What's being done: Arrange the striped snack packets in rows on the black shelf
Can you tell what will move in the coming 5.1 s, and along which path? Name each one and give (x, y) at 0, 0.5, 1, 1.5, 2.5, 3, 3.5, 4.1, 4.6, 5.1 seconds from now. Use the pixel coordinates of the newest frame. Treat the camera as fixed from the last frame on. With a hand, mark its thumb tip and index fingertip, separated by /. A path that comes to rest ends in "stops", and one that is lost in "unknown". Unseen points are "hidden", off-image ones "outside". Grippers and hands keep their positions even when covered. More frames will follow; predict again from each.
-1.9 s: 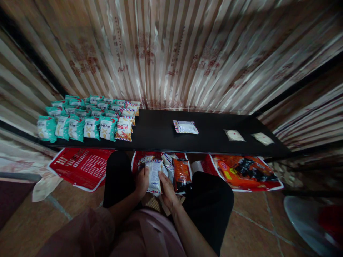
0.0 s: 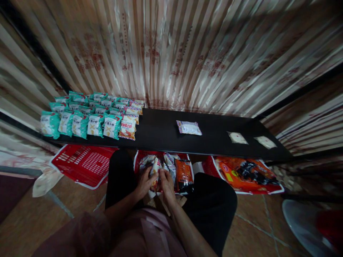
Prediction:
striped-edge snack packet: (155, 173) (154, 174) (154, 172) (154, 174) (154, 177) (157, 175) (156, 167) (155, 155) (158, 142) (158, 132)
left hand: (156, 173)/(154, 167) (156, 175)/(154, 169) (154, 174)/(153, 167) (153, 173)/(153, 166) (156, 166)/(154, 164) (158, 174)/(157, 168) (156, 166)/(154, 161) (156, 153)/(155, 150) (154, 149)/(151, 143) (152, 138)/(150, 134)
right hand: (161, 170)/(159, 170) (159, 173)/(159, 170) (161, 174)/(163, 171) (159, 177)/(157, 174) (163, 166)/(164, 165) (166, 163)/(166, 160) unknown

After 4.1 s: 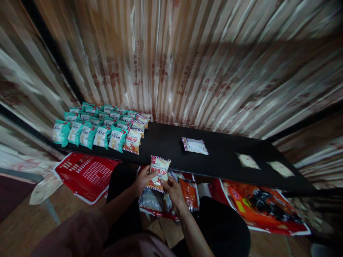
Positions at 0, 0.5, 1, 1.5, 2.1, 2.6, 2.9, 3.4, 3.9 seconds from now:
striped-edge snack packet: (158, 173) (162, 158) (162, 146) (162, 135) (162, 124) (159, 119) (157, 117) stops
left hand: (159, 172)/(158, 168) (157, 166)/(155, 159) (155, 153)/(154, 149) (156, 143)/(156, 140) (156, 135)/(156, 130) (156, 133)/(156, 126) stops
right hand: (161, 180)/(160, 176) (163, 164)/(163, 163) (163, 153)/(163, 154) (163, 142)/(163, 144) (162, 133)/(162, 135) (160, 127)/(161, 129) (159, 125)/(160, 126) (159, 124)/(161, 122) (159, 124)/(161, 121)

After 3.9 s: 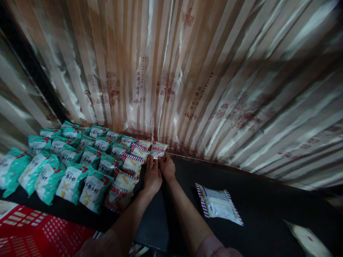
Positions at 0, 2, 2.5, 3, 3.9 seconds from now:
striped-edge snack packet: (158, 151) (157, 158) stops
striped-edge snack packet: (219, 204) (195, 239) (184, 233) outside outside
left hand: (157, 171)/(157, 160) outside/(177, 233) outside/(174, 235) unknown
right hand: (160, 158)/(163, 153) outside/(180, 235) outside outside outside

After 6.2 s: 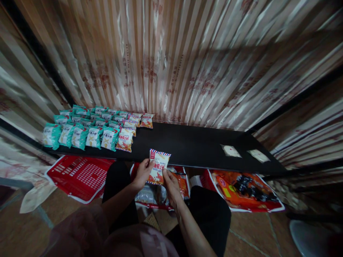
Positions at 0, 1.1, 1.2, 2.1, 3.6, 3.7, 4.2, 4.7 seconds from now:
striped-edge snack packet: (158, 167) (159, 162) (159, 161) (154, 154) (151, 134) (151, 133) (150, 126) (148, 122)
left hand: (156, 161)/(155, 163) (157, 169)/(157, 166) (157, 169)/(156, 166) (150, 162)/(149, 159) (145, 140)/(146, 140) (144, 139)/(145, 138) (145, 137)/(145, 132) (145, 135)/(145, 129)
right hand: (164, 170)/(159, 168) (162, 167)/(160, 166) (161, 166)/(160, 165) (155, 161)/(156, 159) (152, 139)/(153, 140) (152, 138)/(153, 139) (151, 133)/(152, 133) (149, 129)/(150, 130)

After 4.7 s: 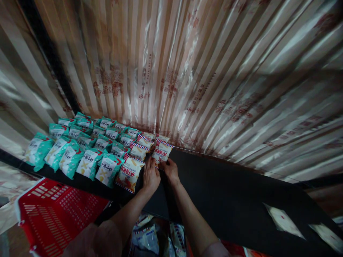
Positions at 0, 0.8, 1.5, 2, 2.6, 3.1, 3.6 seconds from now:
left hand: (154, 169)/(156, 160) (153, 168)/(156, 158) (153, 169)/(156, 159) (153, 169)/(156, 159) (154, 171)/(159, 163) (157, 195)/(165, 190) (154, 249)/(163, 241)
right hand: (161, 160)/(161, 160) (159, 157)/(160, 157) (160, 157)/(163, 153) (160, 158)/(162, 154) (161, 165)/(166, 159) (162, 190)/(160, 181) (159, 243)/(153, 226)

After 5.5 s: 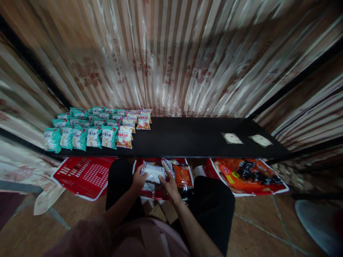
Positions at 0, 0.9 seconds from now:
right hand: (160, 176)/(163, 170) (168, 171)/(168, 171)

